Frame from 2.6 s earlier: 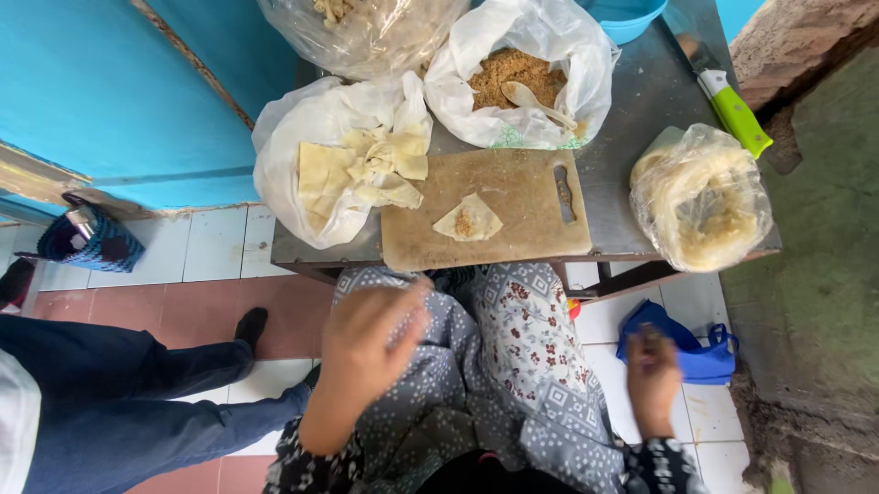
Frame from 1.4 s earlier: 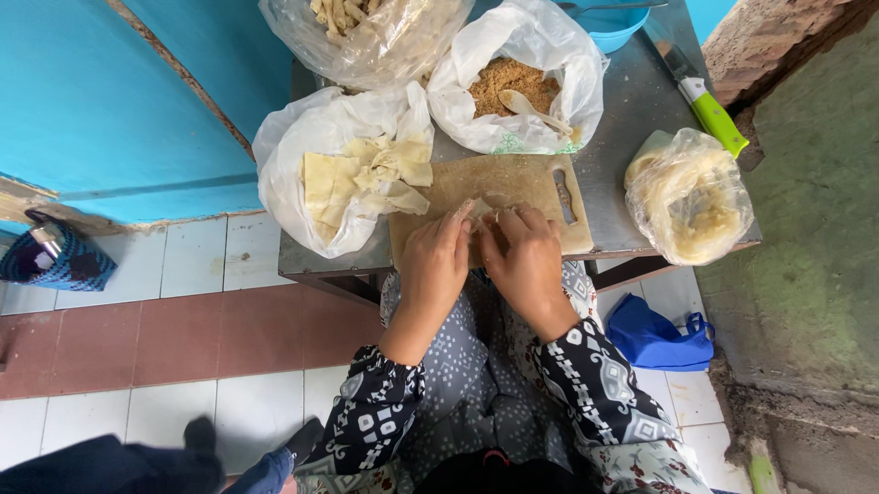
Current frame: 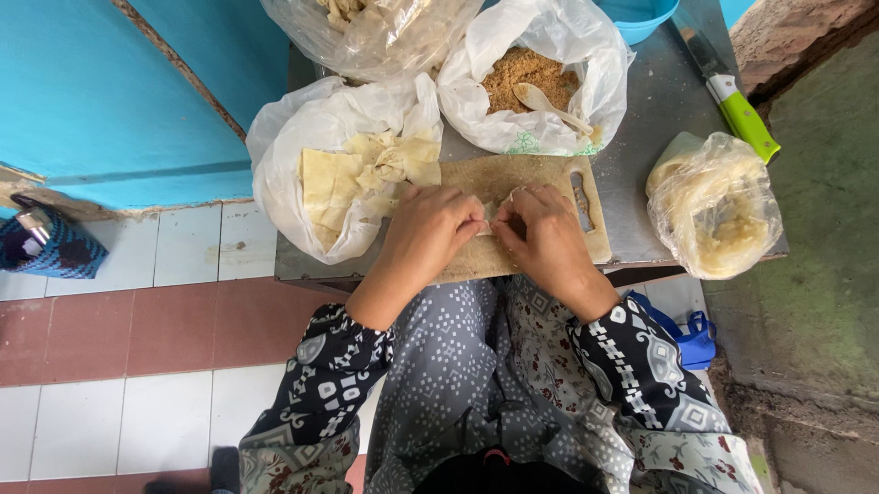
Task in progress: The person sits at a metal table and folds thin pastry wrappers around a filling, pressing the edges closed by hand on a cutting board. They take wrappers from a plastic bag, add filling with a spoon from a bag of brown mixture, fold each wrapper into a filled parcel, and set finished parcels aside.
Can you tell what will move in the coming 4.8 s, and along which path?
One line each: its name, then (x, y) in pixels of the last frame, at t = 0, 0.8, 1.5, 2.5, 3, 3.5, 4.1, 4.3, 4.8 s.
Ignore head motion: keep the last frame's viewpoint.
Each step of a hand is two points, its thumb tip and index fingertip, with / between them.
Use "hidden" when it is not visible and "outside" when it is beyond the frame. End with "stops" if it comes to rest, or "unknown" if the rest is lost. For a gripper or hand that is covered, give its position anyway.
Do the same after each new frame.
triangular pastry wrapper with brown filling: (488, 222) (482, 217) (477, 212) (477, 201) (427, 204) hidden hidden hidden hidden
fan-shaped pastry wrapper: hidden hidden hidden hidden hidden hidden (329, 129) (327, 120) (366, 91)
left hand: (481, 227)/(472, 221) (474, 214)/(468, 211) (475, 220)/(468, 209) (462, 210)/(466, 181) (432, 288)/(429, 266) (337, 249)/(316, 234) (314, 144)/(315, 137) (337, 138)/(329, 129) (309, 159)/(292, 138)
right hand: (498, 227)/(506, 221) (493, 217)/(509, 213) (486, 222)/(492, 196) (491, 206)/(491, 171) (456, 235)/(431, 184) outside (354, 120)/(353, 79) (357, 124)/(352, 81) (387, 79)/(393, 42)

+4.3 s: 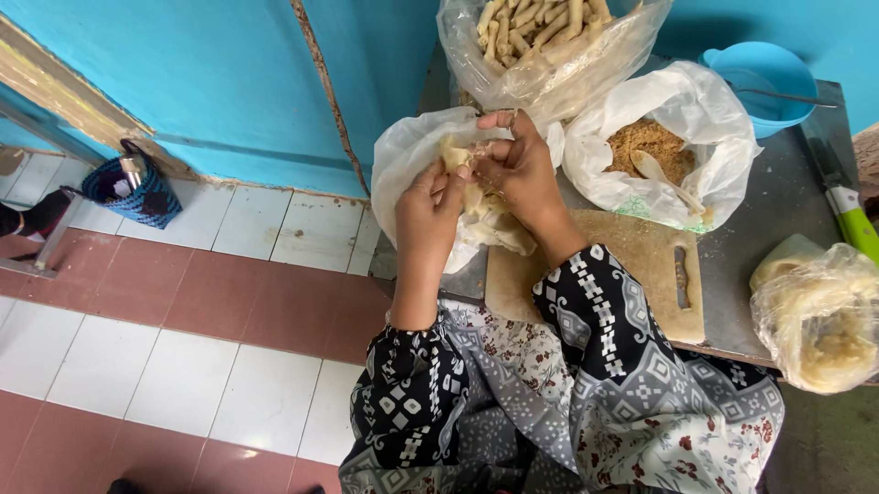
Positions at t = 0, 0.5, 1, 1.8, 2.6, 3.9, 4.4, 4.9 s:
fan-shaped pastry wrapper: (457, 155) (507, 139) (510, 164) (472, 188) (615, 283) (579, 300) stops
left hand: (458, 172)/(449, 162) (424, 184)/(414, 162) (498, 183)/(491, 157) (468, 179)/(462, 158) (588, 281)/(589, 271) (504, 215)/(503, 205) (458, 199)/(455, 190) (472, 203)/(466, 174)
right hand: (477, 163)/(486, 124) (523, 131)/(539, 100) (508, 174)/(528, 123) (530, 236)/(529, 168) (637, 265)/(647, 237) (549, 199)/(542, 187) (547, 195)/(540, 181) (511, 231)/(512, 222)

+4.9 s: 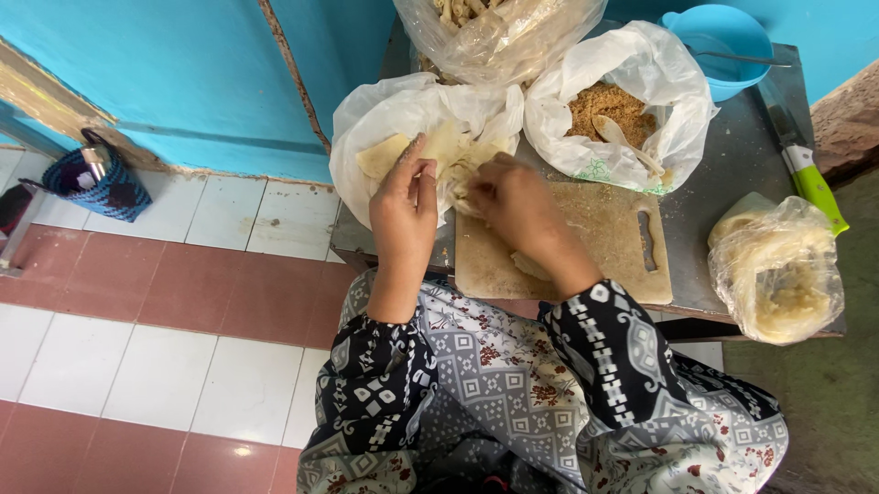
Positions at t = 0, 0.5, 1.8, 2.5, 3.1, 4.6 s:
small torn pastry wrapper piece: (468, 204) (480, 220) stops
left hand: (431, 166)/(424, 135) (453, 171)/(452, 163) (436, 162)/(436, 134) (440, 169)/(438, 135) (461, 218)/(462, 197) (481, 225)/(465, 197)
right hand: (473, 195)/(474, 186) (500, 162)/(493, 151) (496, 151)/(481, 117) (532, 170)/(526, 154) (593, 290)/(585, 270) (672, 408)/(623, 396)

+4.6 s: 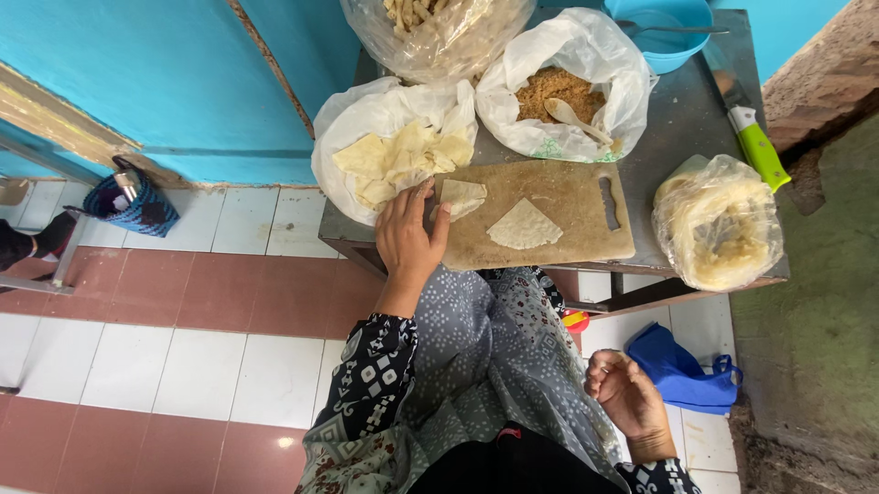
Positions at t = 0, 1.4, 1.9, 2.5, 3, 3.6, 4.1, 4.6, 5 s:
small torn pastry wrapper piece: (463, 198) (493, 309) (502, 317) (558, 277) (561, 259) (530, 262) (541, 245) (558, 213) (520, 237)
left hand: (446, 204)/(430, 180) (466, 295)/(471, 298) (486, 317)/(478, 278) (434, 278)/(432, 263) (414, 184)/(425, 145) (516, 290)/(515, 252) (469, 251)/(475, 233) (424, 175)/(430, 146) (426, 188)/(429, 153)
right hand: (635, 354)/(593, 349) (514, 309)/(508, 289) (512, 318)/(518, 283) (592, 278)/(604, 255) (585, 256)/(592, 228) (548, 259)/(552, 231) (589, 250)/(590, 219) (561, 236)/(571, 224) (529, 257)/(520, 223)

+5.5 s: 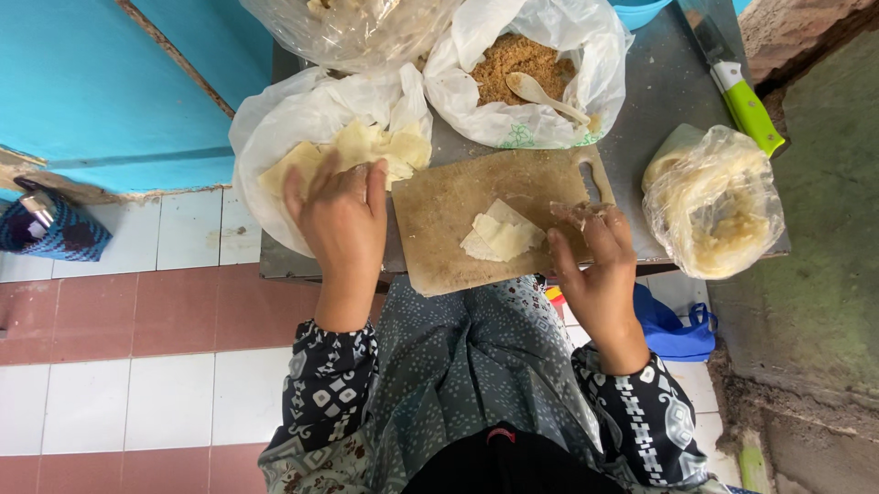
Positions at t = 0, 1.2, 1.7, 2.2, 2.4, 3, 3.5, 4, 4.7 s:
small cream plastic spoon: (540, 95) (540, 95) (540, 95) (540, 95) (540, 95) (540, 95) (540, 95) (541, 92) (556, 74)
left hand: (378, 172)/(369, 154) (490, 312)/(476, 257) (489, 306)/(476, 256) (488, 301)/(476, 253) (491, 300)/(477, 252) (499, 296)/(485, 241) (482, 259)/(475, 227) (477, 223)/(464, 220) (484, 229)/(466, 224)
right hand: (550, 237)/(553, 210) (734, 232)/(717, 207) (726, 256)/(705, 235) (699, 265)/(698, 247) (710, 257)/(712, 247) (531, 256)/(499, 205) (562, 226)/(522, 189) (567, 112)/(582, 105) (588, 63)/(583, 71)

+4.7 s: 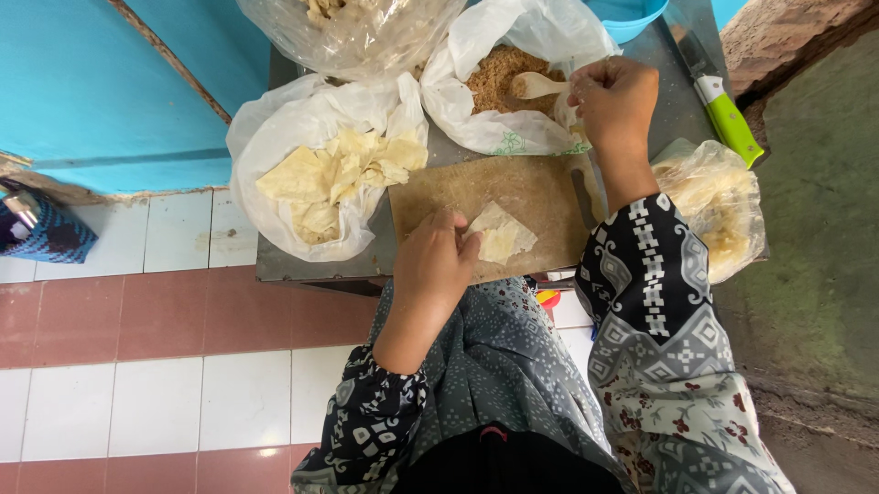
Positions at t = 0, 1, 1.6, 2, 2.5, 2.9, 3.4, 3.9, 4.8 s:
small cream plastic spoon: (547, 86) (536, 224) (526, 236) (534, 227) (523, 100) (516, 106) stops
left hand: (478, 235)/(460, 231) (466, 234)/(456, 208) (469, 244)/(454, 206) (477, 244)/(461, 202) (488, 246)/(480, 223) (487, 247)/(480, 241) (487, 246)/(480, 239) (485, 247)/(485, 237) (488, 237)/(476, 229)
right hand: (577, 77)/(572, 84) (588, 220)/(583, 218) (569, 240)/(566, 231) (588, 228)/(582, 223) (554, 104)/(551, 92) (528, 236)/(540, 226) (519, 224)/(522, 209) (516, 260)/(507, 240) (504, 244)/(511, 240)

